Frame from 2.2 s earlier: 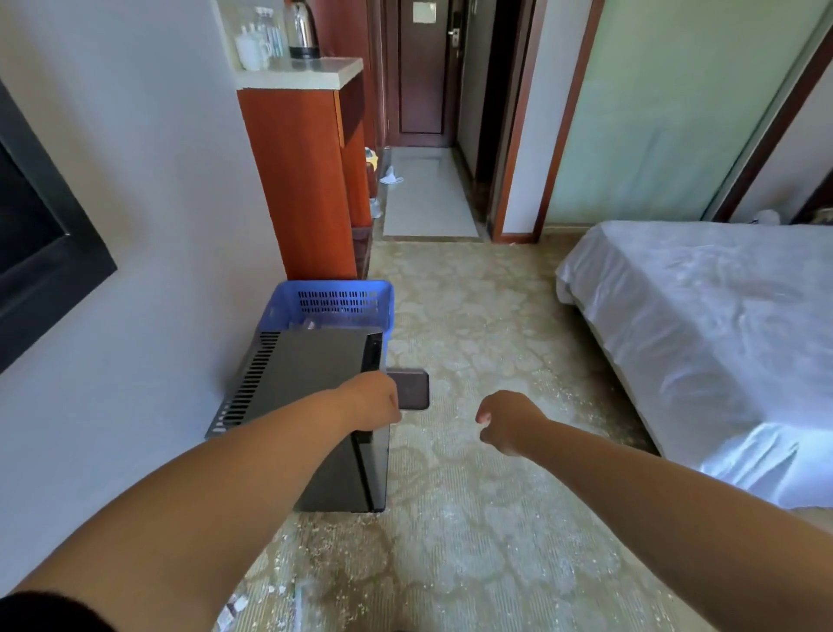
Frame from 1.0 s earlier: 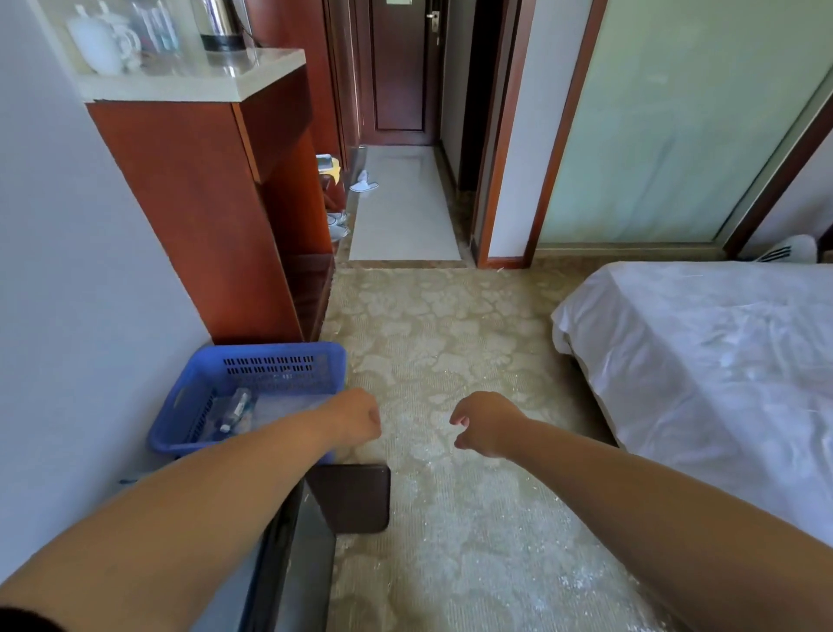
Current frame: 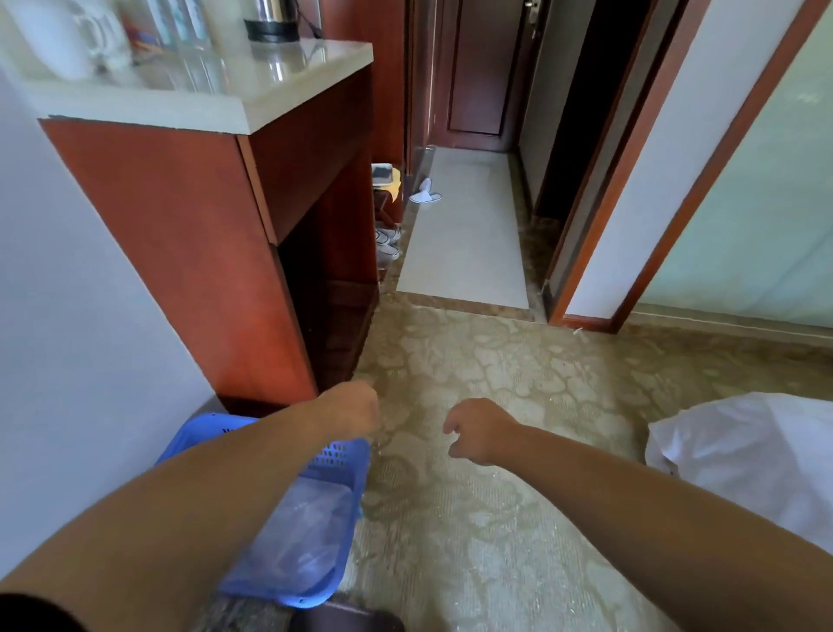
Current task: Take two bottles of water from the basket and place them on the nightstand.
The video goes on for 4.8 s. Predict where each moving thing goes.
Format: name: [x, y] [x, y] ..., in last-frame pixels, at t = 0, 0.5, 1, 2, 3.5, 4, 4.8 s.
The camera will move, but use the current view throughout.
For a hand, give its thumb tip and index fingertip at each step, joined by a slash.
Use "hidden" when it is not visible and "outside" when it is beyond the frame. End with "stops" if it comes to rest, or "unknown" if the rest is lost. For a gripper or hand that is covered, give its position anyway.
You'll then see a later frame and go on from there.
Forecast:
clear water bottle with white cap: hidden [213, 548] [213, 548] [213, 548] [213, 540] [228, 526] [218, 498]
clear water bottle with white cap: [229, 487] [229, 487] [229, 487] [229, 487] [228, 495] [227, 493] [227, 470]
left hand: [370, 416]/[371, 419] [231, 424]/[223, 436] [229, 392]/[225, 403] [234, 528]/[236, 535] [251, 527]/[221, 553] [261, 524]/[243, 540] [257, 493]/[234, 500]
right hand: [457, 444]/[454, 436] [332, 393]/[323, 390] [298, 341]/[281, 344] [264, 459]/[260, 464] [239, 504]/[236, 487] [238, 498]/[235, 487] [243, 482]/[230, 476]

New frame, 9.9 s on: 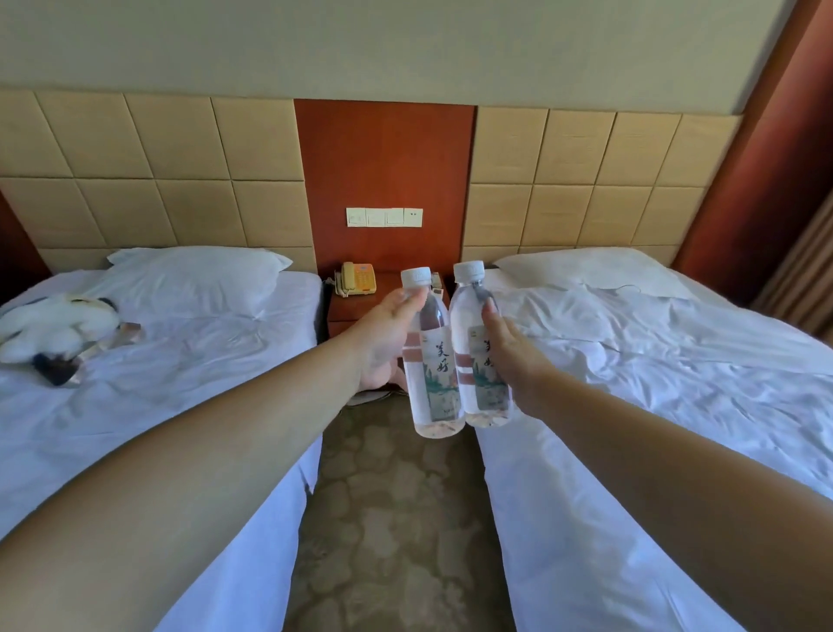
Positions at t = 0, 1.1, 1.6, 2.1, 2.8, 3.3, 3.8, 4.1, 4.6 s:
clear water bottle with white cap: [429, 356] [394, 224] [397, 213] [384, 207] [381, 233] [382, 251] stops
clear water bottle with white cap: [479, 347] [418, 228] [416, 215] [397, 212] [392, 236] [391, 252] stops
left hand: [424, 288]/[436, 297] [403, 204]/[400, 197] [402, 201]/[398, 195] [389, 201]/[388, 197] [383, 228]/[383, 228] [383, 248]/[383, 247] [383, 252]/[382, 250] stops
right hand: [481, 297]/[461, 318] [403, 209]/[411, 210] [403, 202]/[412, 200] [397, 203]/[401, 204] [394, 231]/[394, 233] [391, 250]/[394, 247] stops

